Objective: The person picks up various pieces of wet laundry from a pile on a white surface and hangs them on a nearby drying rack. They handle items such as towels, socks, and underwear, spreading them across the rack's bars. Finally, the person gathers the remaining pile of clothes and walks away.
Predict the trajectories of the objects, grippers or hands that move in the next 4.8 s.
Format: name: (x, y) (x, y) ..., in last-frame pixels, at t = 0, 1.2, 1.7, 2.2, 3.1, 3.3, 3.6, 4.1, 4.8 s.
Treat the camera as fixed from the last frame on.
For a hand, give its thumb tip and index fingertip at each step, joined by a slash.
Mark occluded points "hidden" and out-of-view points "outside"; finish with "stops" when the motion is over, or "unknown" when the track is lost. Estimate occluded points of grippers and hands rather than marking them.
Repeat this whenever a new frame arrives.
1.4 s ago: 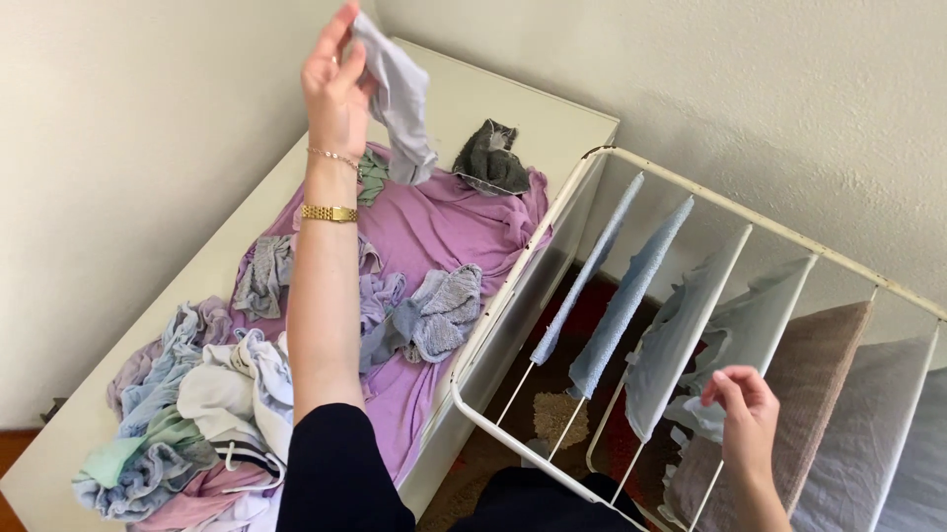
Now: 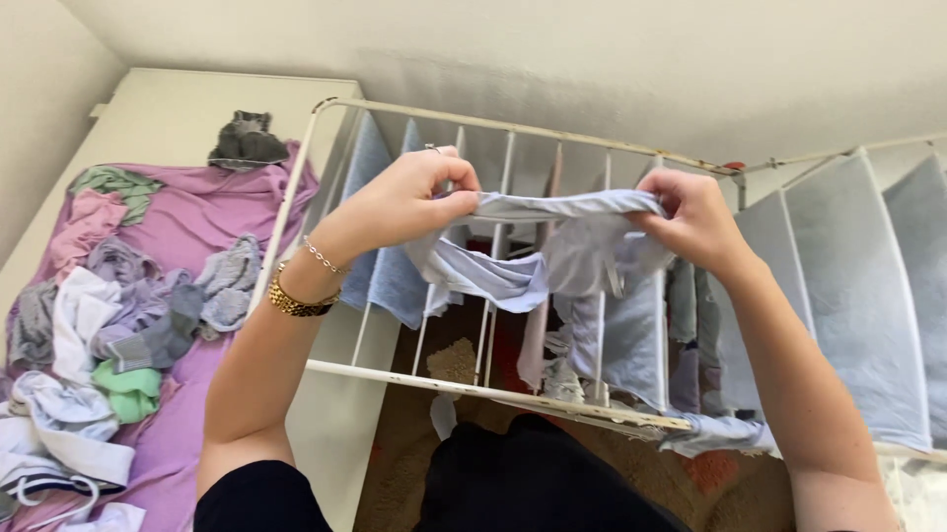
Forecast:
pale lilac-grey underwear: (550, 244) (741, 275) (733, 262) (803, 236) (711, 182) (712, 163) (710, 166) (701, 161) (712, 140)
left hand: (476, 204)/(472, 214) (542, 221)/(510, 259) (536, 213)/(544, 188) (612, 146)/(614, 149) (619, 150)/(626, 132) (623, 143)/(628, 122) (646, 153)/(634, 163) (638, 160)/(635, 154) (621, 172)/(628, 158)
right hand: (627, 222)/(636, 207) (926, 261)/(897, 258) (860, 331)/(878, 296) outside (674, 288)/(670, 277) (666, 286)/(660, 270) (715, 221)/(717, 212) (729, 165)/(729, 171) (714, 180)/(714, 153)

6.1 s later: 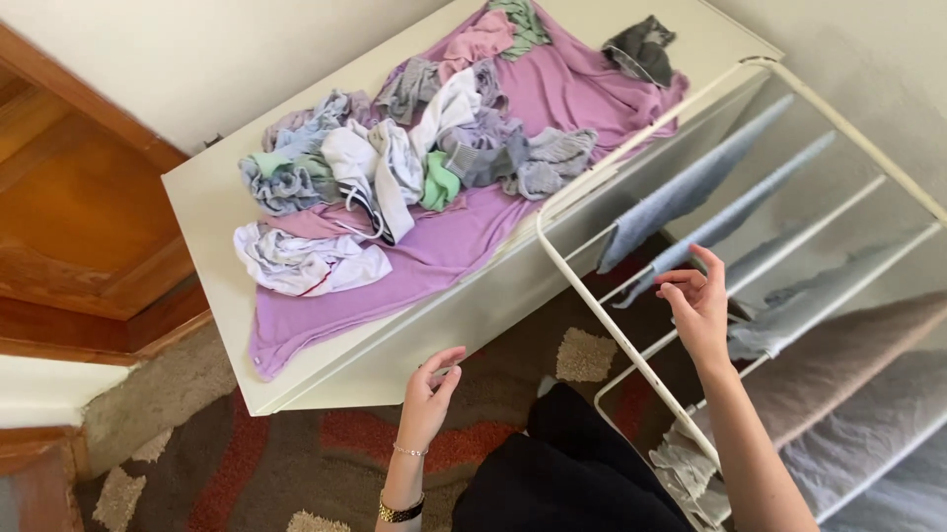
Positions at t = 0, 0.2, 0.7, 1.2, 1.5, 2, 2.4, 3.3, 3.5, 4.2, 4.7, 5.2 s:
blue-grey sock: (488, 161) (488, 161) (492, 160) (540, 164) (549, 212) (562, 282) (634, 330) (634, 388) (644, 382) (710, 372) (700, 390) (690, 392)
left hand: (458, 367)/(467, 350) (441, 340)/(450, 325) (454, 223)/(459, 209) (525, 199)/(523, 190) (513, 226)/(509, 225) (503, 237)/(507, 249) (567, 288)/(570, 299) (602, 395)/(611, 393) (617, 375)/(635, 377) (685, 356)/(704, 340) (692, 413)/(693, 400) (667, 336)/(678, 334)
right hand: (668, 286)/(684, 251) (629, 236)/(619, 230) (512, 161)/(529, 142) (561, 158)/(541, 136) (607, 189)/(597, 180) (681, 287)/(657, 296) (720, 314)/(736, 316) (663, 366)/(656, 356) (678, 350)/(651, 345) (741, 392)/(753, 378) (699, 402)/(698, 398) (698, 203)/(696, 190)

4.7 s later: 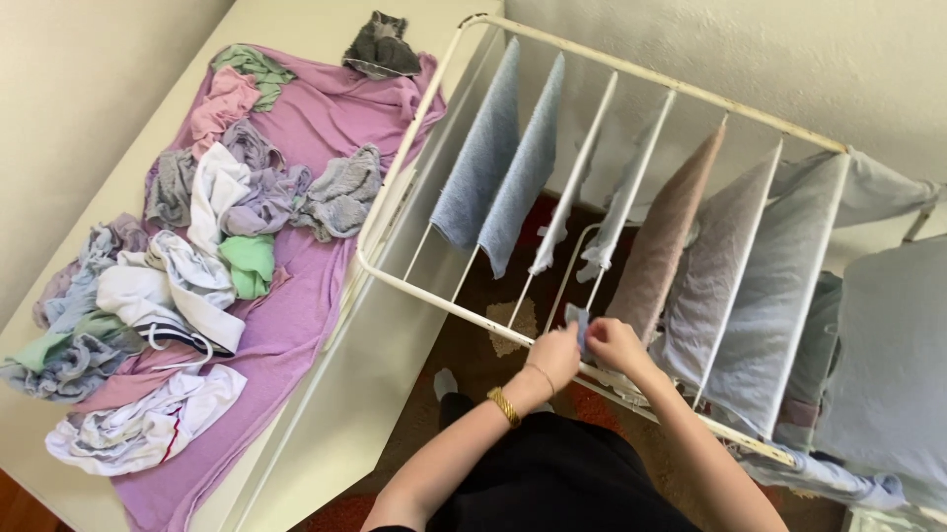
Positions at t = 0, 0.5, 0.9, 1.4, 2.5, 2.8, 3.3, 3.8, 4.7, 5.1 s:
dark grey cloth: (382, 47) (382, 47) (380, 51) (350, 19) (543, 239) (555, 250) (558, 301) (616, 300) (617, 306) (561, 291)
left hand: (579, 350)/(577, 338) (511, 308)/(521, 299) (365, 257)/(378, 248) (317, 168)/(327, 157) (401, 205)/(394, 195) (397, 202)/(401, 200) (469, 263)/(470, 245) (574, 250)/(625, 251) (565, 248)/(618, 250) (469, 263)/(513, 263)
right hand: (584, 334)/(584, 331) (483, 173)/(476, 163) (398, 100)/(388, 103) outside (698, 233)/(693, 211) (704, 268)/(707, 255) (672, 374)/(653, 356) (559, 302)/(556, 287) (516, 292)/(519, 276) (537, 375)/(525, 368)

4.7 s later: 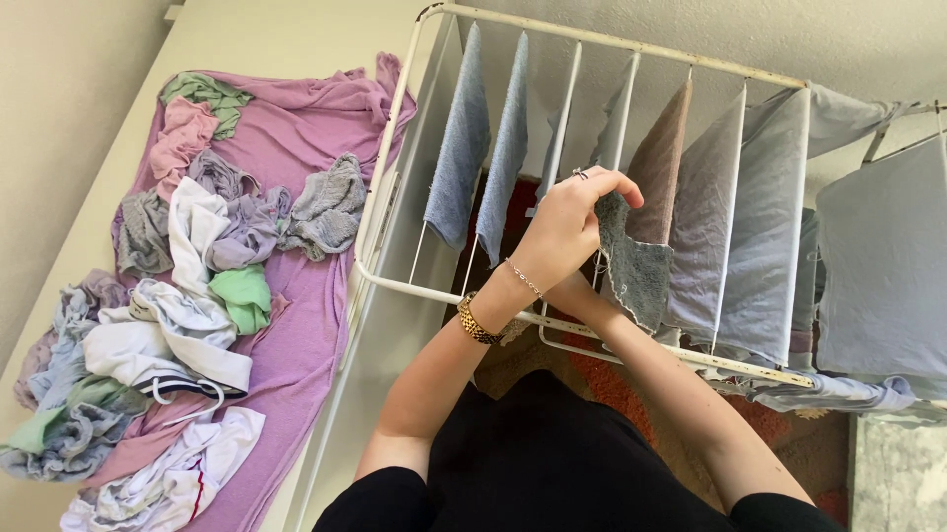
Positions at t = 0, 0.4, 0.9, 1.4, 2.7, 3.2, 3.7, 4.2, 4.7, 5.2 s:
dark grey cloth: (632, 266) (579, 261) (581, 275) (587, 278) hidden hidden hidden hidden hidden hidden
grey ribbed knit garment: (327, 208) (327, 208) (327, 208) (327, 208) (267, 188) (69, 139) (69, 139) (69, 139) (286, 136) (267, 160)
lavender garment: (249, 229) (249, 229) (249, 229) (249, 229) (249, 229) (258, 228) (224, 151) (250, 227) (196, 375) (202, 386)
left hand: (580, 216)/(636, 206) (481, 251)/(526, 242) (550, 274)/(579, 258) (567, 302)/(566, 299) (246, 354)/(244, 332) (212, 346)/(208, 323) (218, 355)/(214, 335) (250, 268)/(167, 262) (167, 421)/(89, 435) (160, 446)/(103, 463)
right hand: (522, 274)/(521, 258) (564, 349)/(551, 345) (597, 259)/(598, 270) (591, 260)/(594, 271) (338, 229)/(324, 209) (291, 218)/(270, 193) (258, 130)/(245, 117) (239, 176)/(211, 160) (309, 176)/(290, 134) (299, 171)/(271, 157)

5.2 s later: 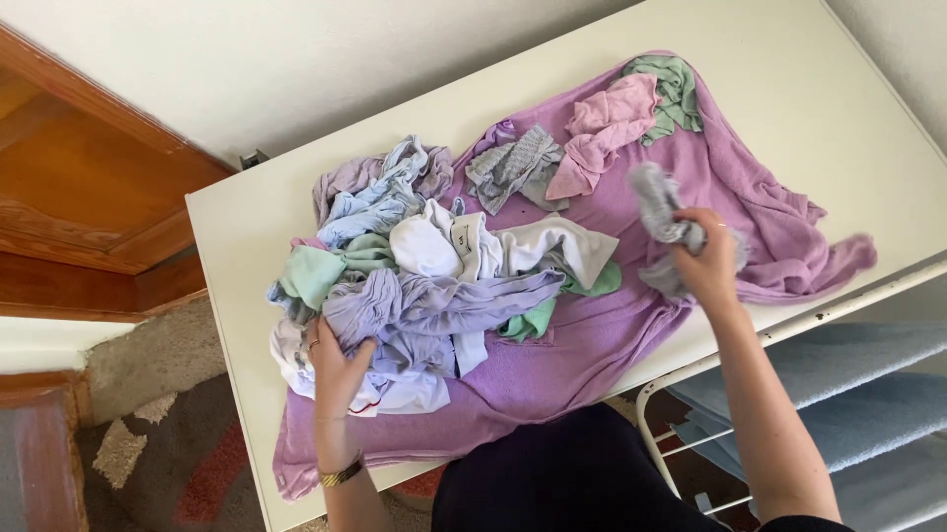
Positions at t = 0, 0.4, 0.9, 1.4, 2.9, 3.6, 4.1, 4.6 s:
grey ribbed knit garment: (678, 233) (579, 282) stops
large pink-purple garment: (614, 318) (614, 318) (626, 313) (620, 334) (574, 342) (600, 343) (600, 357) (606, 339)
white garment with red trim: (377, 384) (377, 384) (362, 390) (528, 297) (460, 325) stops
light blue garment: (376, 199) (376, 199) (376, 199) (376, 199) (375, 213) (543, 238) stops
dusty mauve garment: (346, 182) (346, 182) (346, 182) (346, 182) (346, 182) (346, 182) (369, 199) (505, 72)
light grey underwear with beige lining: hidden hidden (410, 164) (410, 164) (410, 164) (410, 164) (389, 222) (560, 115)
left hand: (371, 344)/(329, 311) (265, 340)/(264, 348) (317, 336)/(327, 336) (547, 284)/(519, 233) (371, 379)/(366, 368) (373, 407)/(372, 386) (375, 417)/(369, 398) (354, 400)/(333, 375)
right hand: (673, 249)/(670, 217) (677, 206)/(697, 175) (712, 190)/(739, 189) (729, 175)/(736, 152) (407, 198)/(390, 178) (426, 183)/(415, 170) (369, 189)/(351, 165) (561, 79)/(536, 18)

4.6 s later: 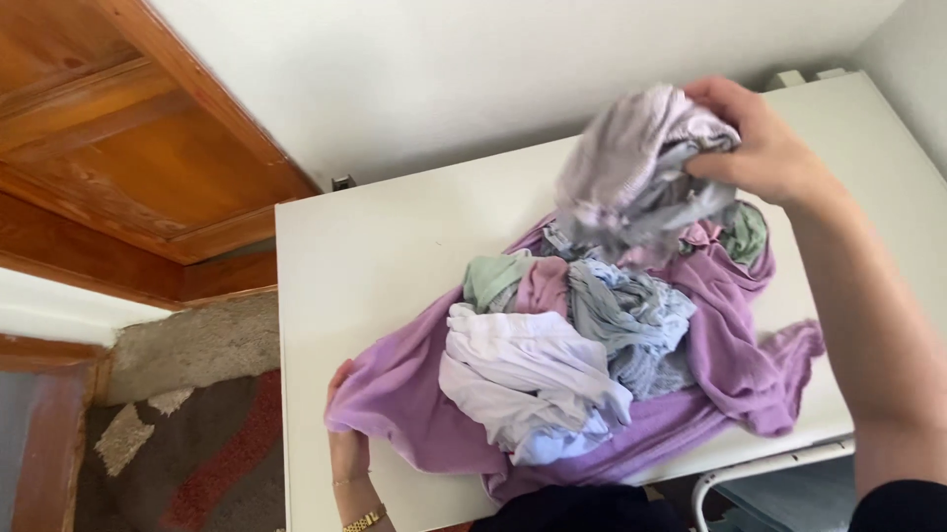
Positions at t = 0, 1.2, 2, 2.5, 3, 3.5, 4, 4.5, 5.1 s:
large pink-purple garment: (666, 421) outside stops
dusty mauve garment: (636, 155) (686, 280) stops
light grey underwear with beige lining: (673, 199) (819, 407) outside outside outside outside outside outside outside
left hand: (393, 436)/(376, 405) (752, 384)/(749, 365) outside outside outside outside outside outside outside
right hand: (685, 169)/(668, 113) (935, 364)/outside outside outside outside outside outside outside outside

